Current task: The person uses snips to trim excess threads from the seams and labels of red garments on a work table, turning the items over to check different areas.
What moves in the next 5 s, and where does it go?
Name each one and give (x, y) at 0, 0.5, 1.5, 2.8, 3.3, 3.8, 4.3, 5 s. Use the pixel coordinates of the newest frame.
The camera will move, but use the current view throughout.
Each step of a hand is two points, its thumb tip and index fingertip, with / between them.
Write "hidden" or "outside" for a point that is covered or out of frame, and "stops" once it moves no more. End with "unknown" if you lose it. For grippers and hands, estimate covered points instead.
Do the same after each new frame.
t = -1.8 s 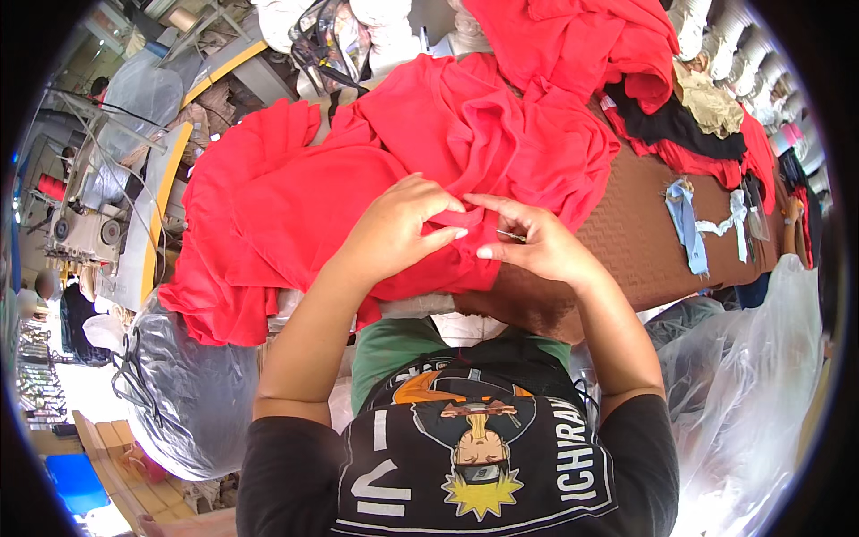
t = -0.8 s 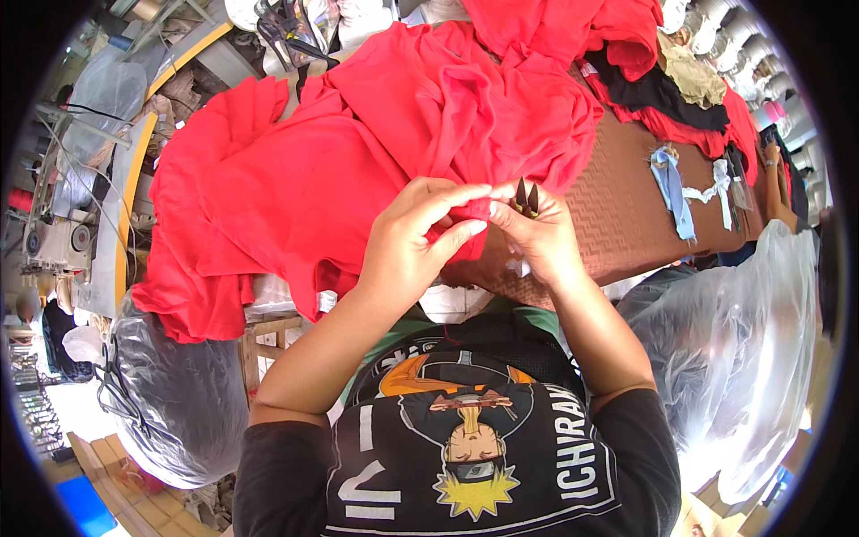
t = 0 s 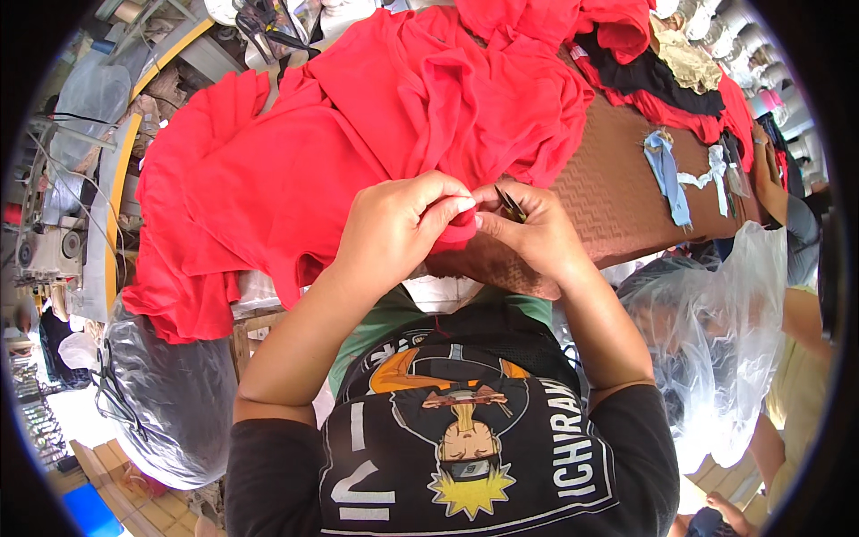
thread snips: (511, 207) (522, 215) (504, 226) (484, 198) (473, 197) (496, 203) (516, 200) (479, 197)
left hand: (458, 204)/(457, 197) (464, 208)/(464, 201) (473, 222)/(472, 209) (439, 214)/(426, 173) (440, 215)/(428, 175) (438, 217)/(432, 180) (442, 217)/(446, 182) (437, 215)/(438, 176)
right hand: (472, 218)/(468, 204) (515, 230)/(508, 203) (504, 241)/(502, 219) (485, 214)/(490, 189) (474, 212)/(475, 183) (451, 207)/(462, 193) (468, 208)/(476, 199) (477, 213)/(475, 185)

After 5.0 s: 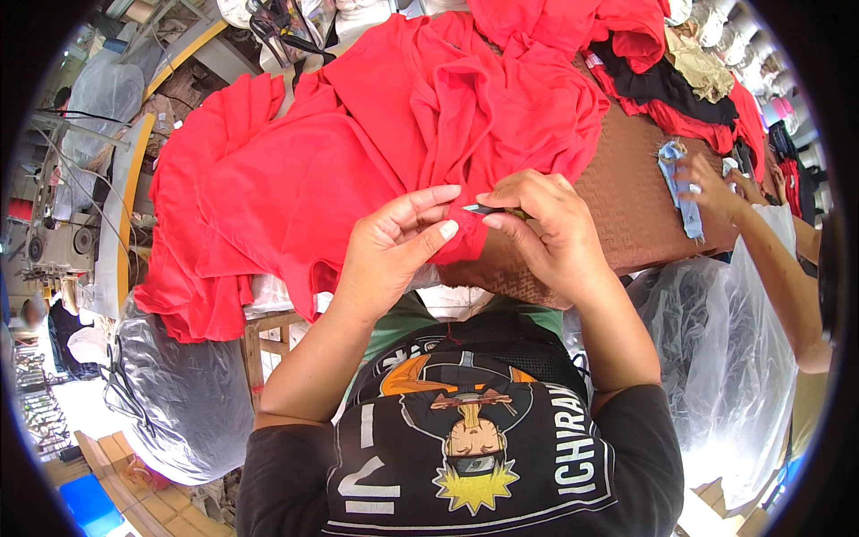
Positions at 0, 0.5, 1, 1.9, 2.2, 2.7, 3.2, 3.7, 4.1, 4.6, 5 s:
thread snips: (494, 211) (492, 202) (508, 191) (470, 225) (471, 224) (471, 220) (473, 219) (539, 178) (538, 159) (538, 143) (565, 146)
red shirt: (409, 145) (454, 129) (446, 128) (442, 126) (439, 127) (437, 129) (439, 127) (465, 129) (425, 139) (424, 163) (436, 173)
left hand: (452, 228)/(454, 188) (437, 227)/(441, 221) (432, 204)/(428, 206) (414, 223)/(412, 225) (444, 222)/(441, 203) (440, 221)/(433, 210) (438, 218)/(433, 210) (441, 226)/(427, 206) (388, 132)/(395, 97) (455, 114)/(454, 96) (502, 125)/(478, 93)
right hand: (492, 227)/(490, 199) (491, 220)/(494, 191) (502, 217)/(508, 182) (454, 240)/(456, 214) (454, 239)/(457, 215) (454, 235)/(461, 215) (454, 233)/(454, 209) (514, 195)/(523, 169) (617, 521)/(591, 522) (515, 145)/(515, 128) (512, 121)/(522, 120)

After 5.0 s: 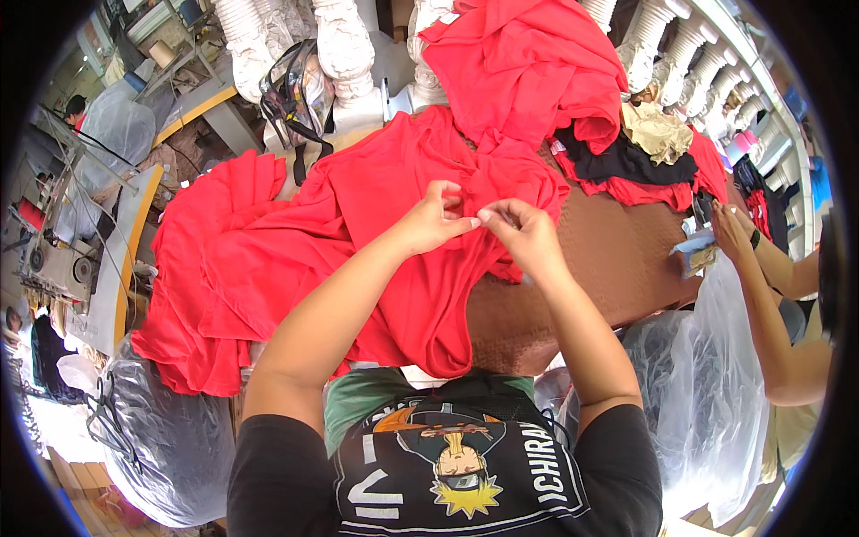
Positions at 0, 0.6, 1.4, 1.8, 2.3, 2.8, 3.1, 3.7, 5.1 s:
thread snips: (523, 237) (569, 243) (509, 317) (508, 317) (515, 298) (533, 298) (547, 289) (511, 307) (536, 289)
red shirt: (416, 262) (433, 266) (403, 241) (404, 244) (406, 241) (417, 238) (413, 244) (414, 252) (393, 260)
left hand: (472, 218)/(453, 188) (490, 222)/(494, 204) (437, 306)/(440, 283) (446, 314)/(449, 298) (434, 292)/(430, 284) (393, 257)/(397, 253) (434, 308)/(437, 295) (458, 317)/(466, 310) (396, 360)/(393, 357)
right hand: (480, 216)/(490, 214) (530, 250)/(539, 247) (474, 318)/(468, 297) (474, 315)/(470, 306) (486, 296)/(485, 303) (506, 289)/(509, 295) (520, 278)/(524, 281) (511, 317)/(509, 294) (513, 293)/(525, 284)

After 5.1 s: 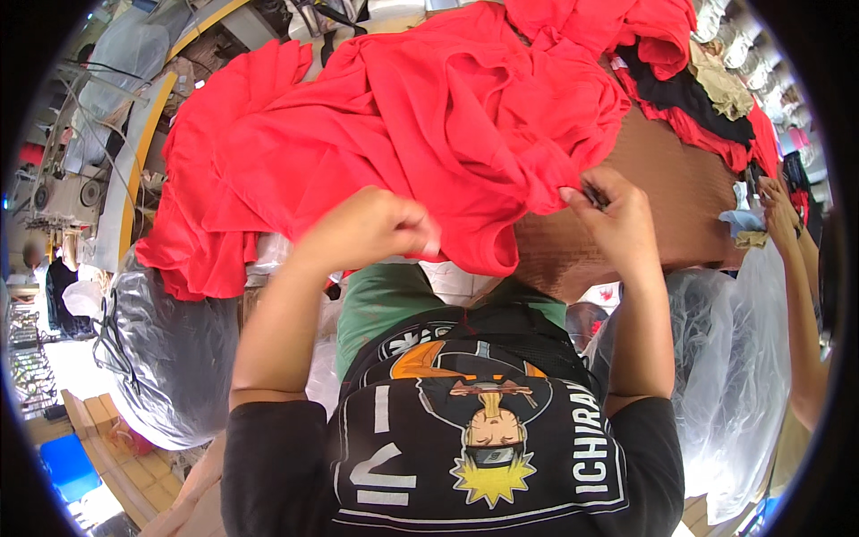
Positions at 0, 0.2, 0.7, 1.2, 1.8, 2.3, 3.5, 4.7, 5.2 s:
thread snips: (595, 196) (617, 191) (748, 147) hidden hidden hidden hidden (652, 180) (656, 186)
red shirt: (429, 141) (433, 134) (549, 144) outside (598, 10) stops
red shirt: hidden hidden hidden (452, 113) (493, 131) (489, 136) (489, 152) (515, 117) (507, 114)
left hand: (424, 255)/(421, 252) (422, 215)/(431, 192) (538, 163)/(562, 118) (378, 26)/outside (437, 246)/(438, 192) (425, 236)/(420, 188) (375, 97)/(361, 74) (599, 164)/(598, 161) (593, 153)/(592, 160)
right hand: (569, 195)/(582, 188) (575, 182)/(584, 187) (743, 95)/(721, 101) unknown

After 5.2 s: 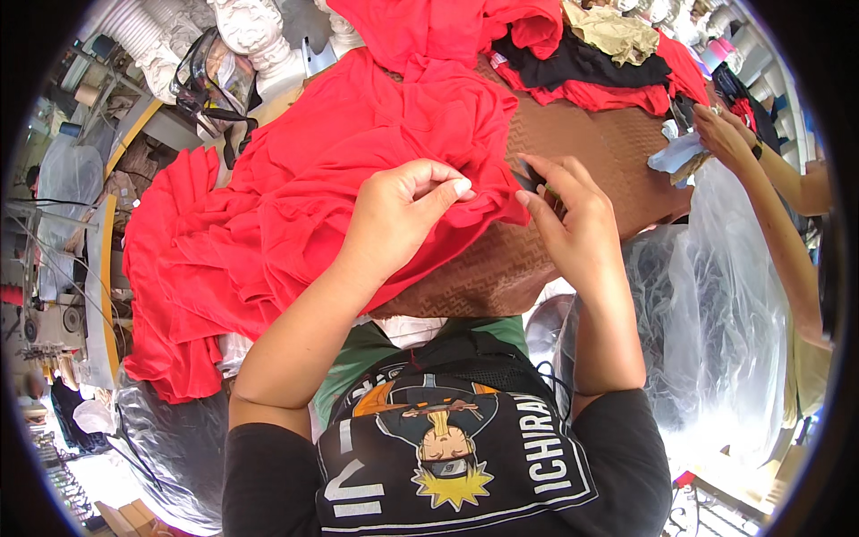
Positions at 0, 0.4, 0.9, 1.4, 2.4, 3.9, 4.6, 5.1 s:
thread snips: (540, 188) (520, 214) (516, 205) (483, 220) (464, 212) (481, 213) (475, 214) (462, 230)
red shirt: (365, 181) (362, 182) (360, 183) (355, 185) (347, 191) (358, 182) (349, 186) (350, 184)
left hand: (459, 185)/(464, 189) (460, 187)/(465, 187) (460, 185)/(462, 186) (455, 174)/(461, 178) (453, 171)/(458, 169) (425, 193)/(438, 183) (438, 217)/(437, 205) (418, 205)/(419, 200)
right hand: (520, 196)/(525, 168) (510, 222)/(514, 204) (508, 211)/(517, 203) (478, 231)/(485, 215) (461, 220)/(485, 221) (454, 217)/(452, 189) (454, 220)/(449, 196) (451, 241)/(458, 223)

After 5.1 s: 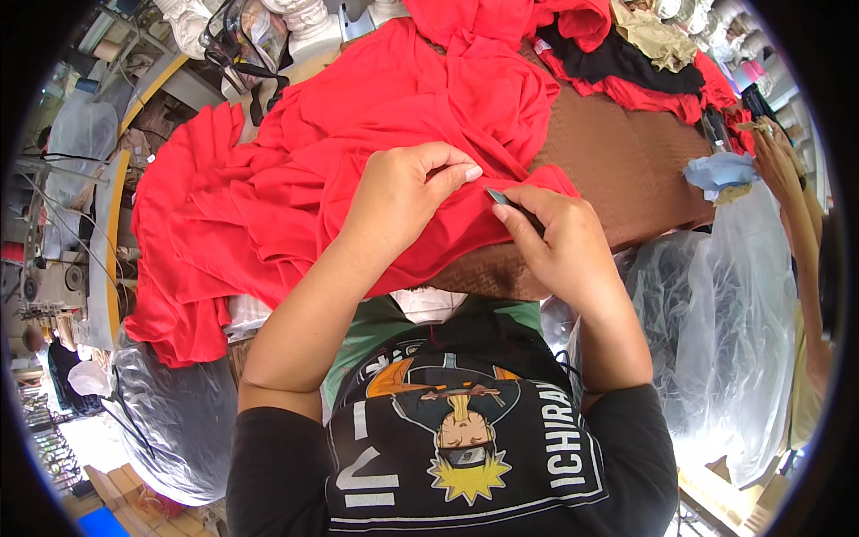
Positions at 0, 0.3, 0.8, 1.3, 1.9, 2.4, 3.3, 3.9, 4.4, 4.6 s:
thread snips: (509, 204) (500, 204) (521, 185) (484, 234) (523, 178) (486, 172) (484, 177) (527, 155) (498, 196) (488, 200)
red shirt: (396, 145) (397, 144) (396, 140) (398, 180) (399, 175) (402, 176) (395, 179) (394, 170) stops
left hand: (464, 175)/(463, 170) (468, 174)/(464, 170) (488, 274)/(459, 250) (347, 175)/(330, 154) (387, 193)/(390, 147) (407, 209)/(397, 137) (406, 208)/(416, 156) (444, 216)/(442, 207) (435, 186)/(436, 187) (439, 187)/(437, 190)
right hand: (499, 213)/(505, 197) (494, 214)/(501, 198) (520, 196)/(526, 179) (475, 243)/(487, 225) (494, 174)/(490, 151) (444, 177)/(445, 157) (435, 188)/(438, 175) (478, 161)/(483, 154) (486, 210)/(481, 187) (481, 213)/(477, 194)

